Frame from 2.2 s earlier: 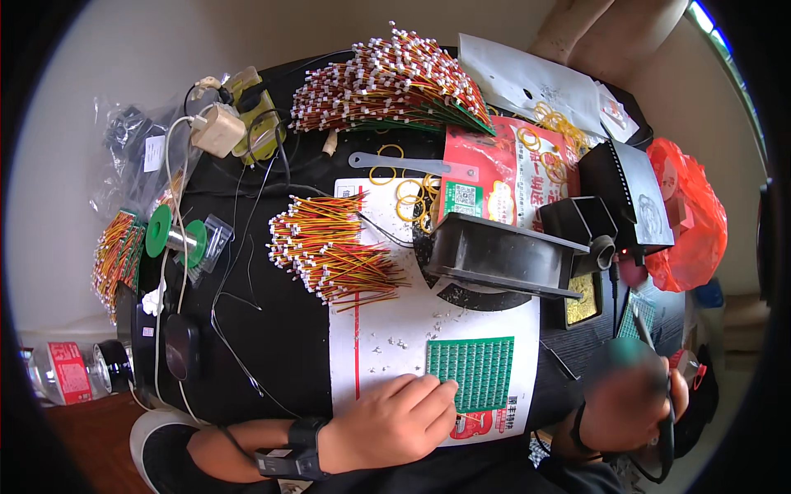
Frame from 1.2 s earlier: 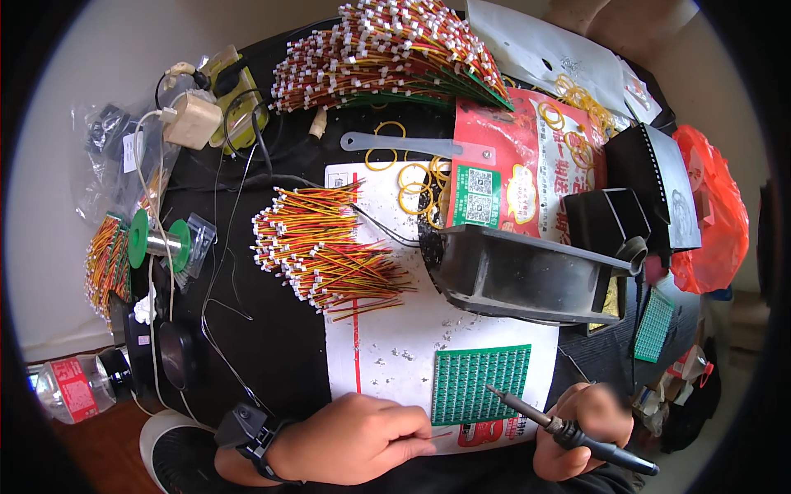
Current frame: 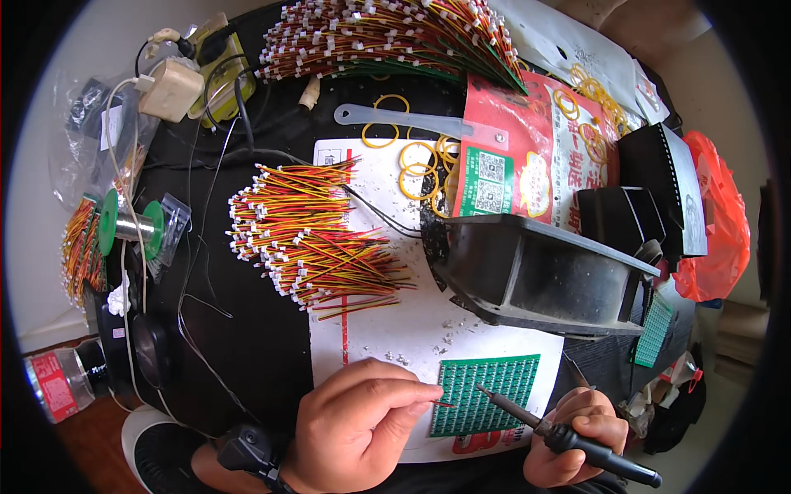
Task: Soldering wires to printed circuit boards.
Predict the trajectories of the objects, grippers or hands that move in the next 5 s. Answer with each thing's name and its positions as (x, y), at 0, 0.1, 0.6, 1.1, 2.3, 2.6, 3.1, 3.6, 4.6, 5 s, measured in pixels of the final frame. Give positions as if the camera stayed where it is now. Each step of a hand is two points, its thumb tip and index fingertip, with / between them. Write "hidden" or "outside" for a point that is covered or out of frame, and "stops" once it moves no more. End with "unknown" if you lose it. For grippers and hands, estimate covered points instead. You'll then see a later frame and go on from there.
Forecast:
black-handled soldering iron: (565, 438) (563, 437) (556, 433) (526, 428) (516, 422) (532, 425) (525, 424) (522, 425) stops
red and yellow connector wire: (441, 404) (432, 401) (441, 397) (432, 369) stops
left hand: (413, 395)/(422, 390) (413, 405)/(421, 397) (414, 392)/(430, 387) (406, 391)/(424, 375) (397, 407)/(421, 379) stops
right hand: (560, 473)/(580, 421) (562, 465)/(578, 421) (551, 461)/(574, 409) (511, 443)/(544, 413) (505, 437)/(534, 408) (519, 438)/(549, 407) (512, 438)/(541, 407) (507, 437)/(535, 410) stops

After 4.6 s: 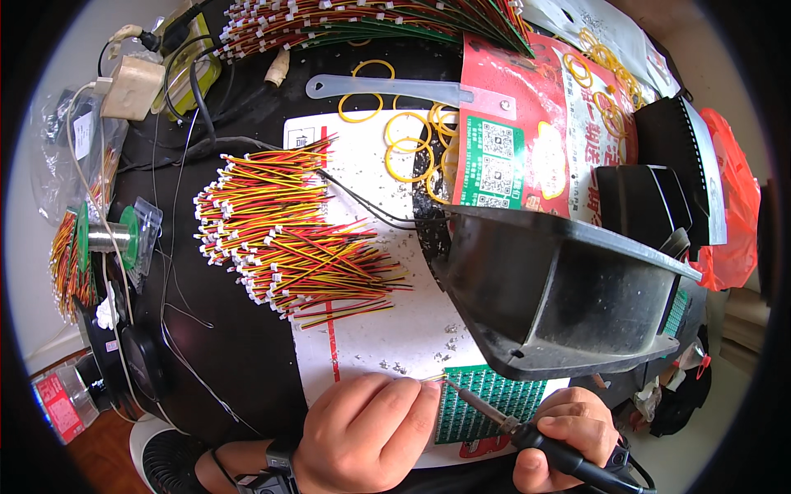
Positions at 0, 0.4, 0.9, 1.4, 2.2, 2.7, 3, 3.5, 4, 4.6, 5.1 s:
black-handled soldering iron: (534, 440) (531, 442) (565, 463) (665, 311) (590, 487) (578, 455) (578, 454) (579, 452) (582, 451) (593, 462) (587, 462)
red and yellow connector wire: (433, 378) (431, 378) (438, 381) (398, 399) stops
small bunch of red and yellow wires: hidden hidden hidden hidden hidden hidden (335, 288) (328, 298) (388, 359) (379, 353) (382, 370)
left hand: (400, 409)/(427, 386) (401, 414)/(427, 387) (410, 402)/(431, 386) (429, 421)/(441, 373) (312, 327)/(324, 279) (309, 306)/(327, 248) (303, 297)/(327, 253) (301, 288)/(321, 253) (345, 336)/(359, 328) (350, 366)/(365, 329) (354, 328)/(373, 310)
right hand: (516, 452)/(547, 424) (515, 452)/(544, 425) outside/(591, 444) (641, 361)/(679, 330) outside/(616, 485) (559, 469)/(599, 445) (556, 475)/(597, 442) (559, 474)/(602, 438) (559, 473)/(602, 438) (574, 491)/(616, 454) (564, 485)/(608, 451)

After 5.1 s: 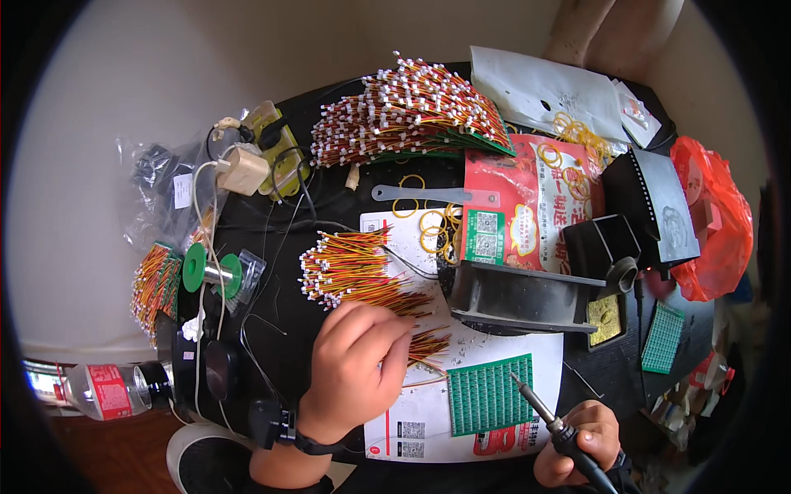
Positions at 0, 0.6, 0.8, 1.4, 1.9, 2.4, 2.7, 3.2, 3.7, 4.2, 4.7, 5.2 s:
red and yellow connector wire: hidden hidden hidden hidden (344, 347) (338, 299) (349, 333) (415, 337) (384, 336) (410, 333) (325, 291) (342, 289)
left hand: (399, 339)/(411, 325) (413, 321)/(414, 321) (405, 328)/(410, 326) (397, 332)/(405, 329) (356, 386)/(361, 388) (336, 324)/(354, 322) (385, 381)/(407, 371) (403, 369)/(411, 351) (396, 392)/(406, 381) (408, 380)/(409, 346) (344, 330)/(346, 318) (361, 326)/(366, 323)

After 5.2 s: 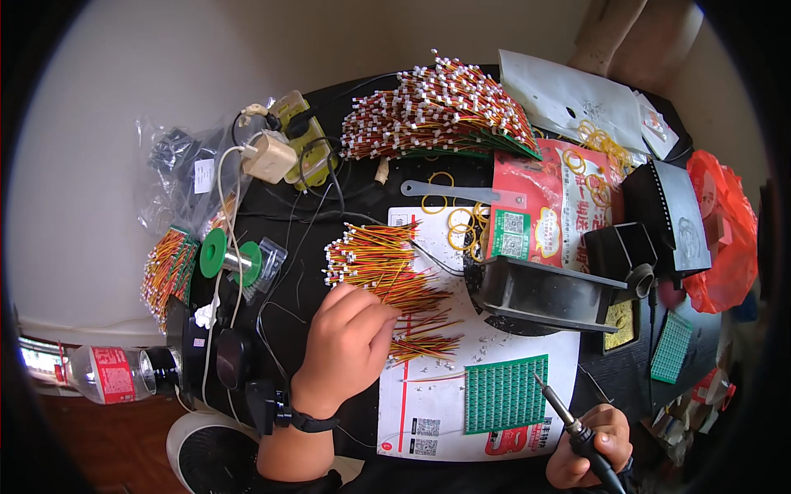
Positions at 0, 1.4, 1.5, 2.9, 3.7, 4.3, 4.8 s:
black-handled soldering iron: (582, 441) (586, 442) (587, 442) (587, 441) (573, 453) (617, 435) (616, 433)
red and yellow connector wire: (368, 282) (352, 305) (349, 302) (388, 316) (462, 427) (534, 424) (532, 424)
left hand: (385, 320)/(391, 317) (357, 342)/(359, 342) (353, 344)/(355, 340) (380, 356)/(381, 354) (407, 397)/(409, 399) (395, 334)/(405, 323) (398, 326)/(401, 322)
right hand: (574, 469)/(602, 432) (578, 471)/(606, 432) (579, 472)/(607, 433) (570, 465)/(599, 438) (524, 462)/(517, 448) (561, 445)/(558, 430) (555, 452)/(565, 442)

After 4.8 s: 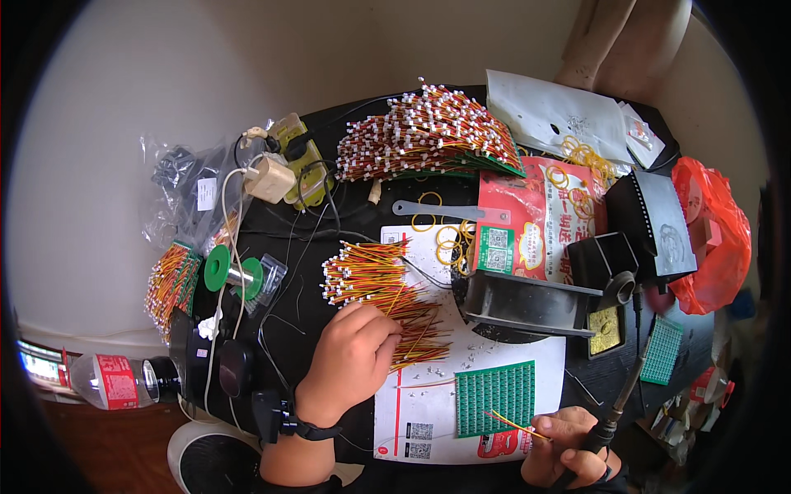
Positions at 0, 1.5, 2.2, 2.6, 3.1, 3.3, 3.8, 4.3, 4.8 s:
black-handled soldering iron: (602, 432) (536, 459) (601, 448) (528, 451) (534, 443) (535, 442) (561, 441) (545, 443) (530, 438)
red and yellow connector wire: (519, 426) (472, 443) (435, 410) (417, 392) (406, 386) (413, 381) (413, 386) (435, 392) (439, 418)
left hand: (392, 337)/(394, 333) (474, 466)/(479, 457) (397, 386)/(415, 373) (416, 412)/(428, 402) (423, 415)/(426, 397) (423, 407)/(426, 395) (425, 405)/(429, 397) (434, 416)/(424, 362) (428, 410)/(429, 408)
right hand: (544, 452)/(551, 441) (479, 466)/(503, 482) (550, 463)/(567, 453) outside/(547, 450) (524, 471)/(545, 430) (523, 470)/(547, 429) (557, 465)/(577, 417) (535, 470)/(557, 428) (524, 459)/(541, 424)

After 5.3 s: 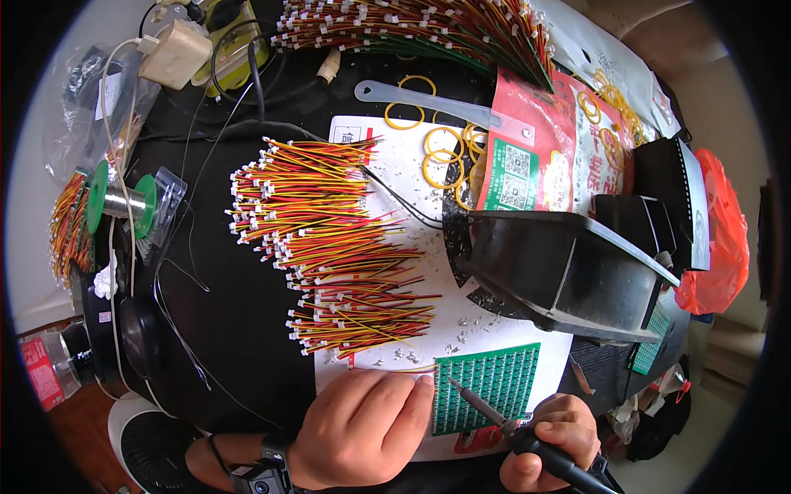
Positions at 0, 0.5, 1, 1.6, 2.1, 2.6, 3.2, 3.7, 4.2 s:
black-handled soldering iron: (525, 441) (565, 451) (564, 438) (536, 446) (529, 439) (528, 438) (538, 440) (539, 436) (532, 434)
red and yellow connector wire: (429, 378) (451, 381) (460, 379) (451, 382) stops
left hand: (405, 402)/(423, 381) (437, 407)/(453, 391) (433, 400)/(463, 389) (427, 399)/(447, 381) (430, 397)/(452, 382) (423, 398)/(447, 383) (420, 400)/(445, 382) (428, 397)/(448, 388) (418, 396)/(442, 383)
right hand: (515, 459)/(543, 427) (559, 473)/(584, 433) (529, 451)/(571, 425) (514, 460)/(549, 438) (503, 450)/(539, 429) (507, 451)/(541, 430) (524, 452)/(553, 429) (527, 449)/(555, 427) (519, 446)/(549, 424)

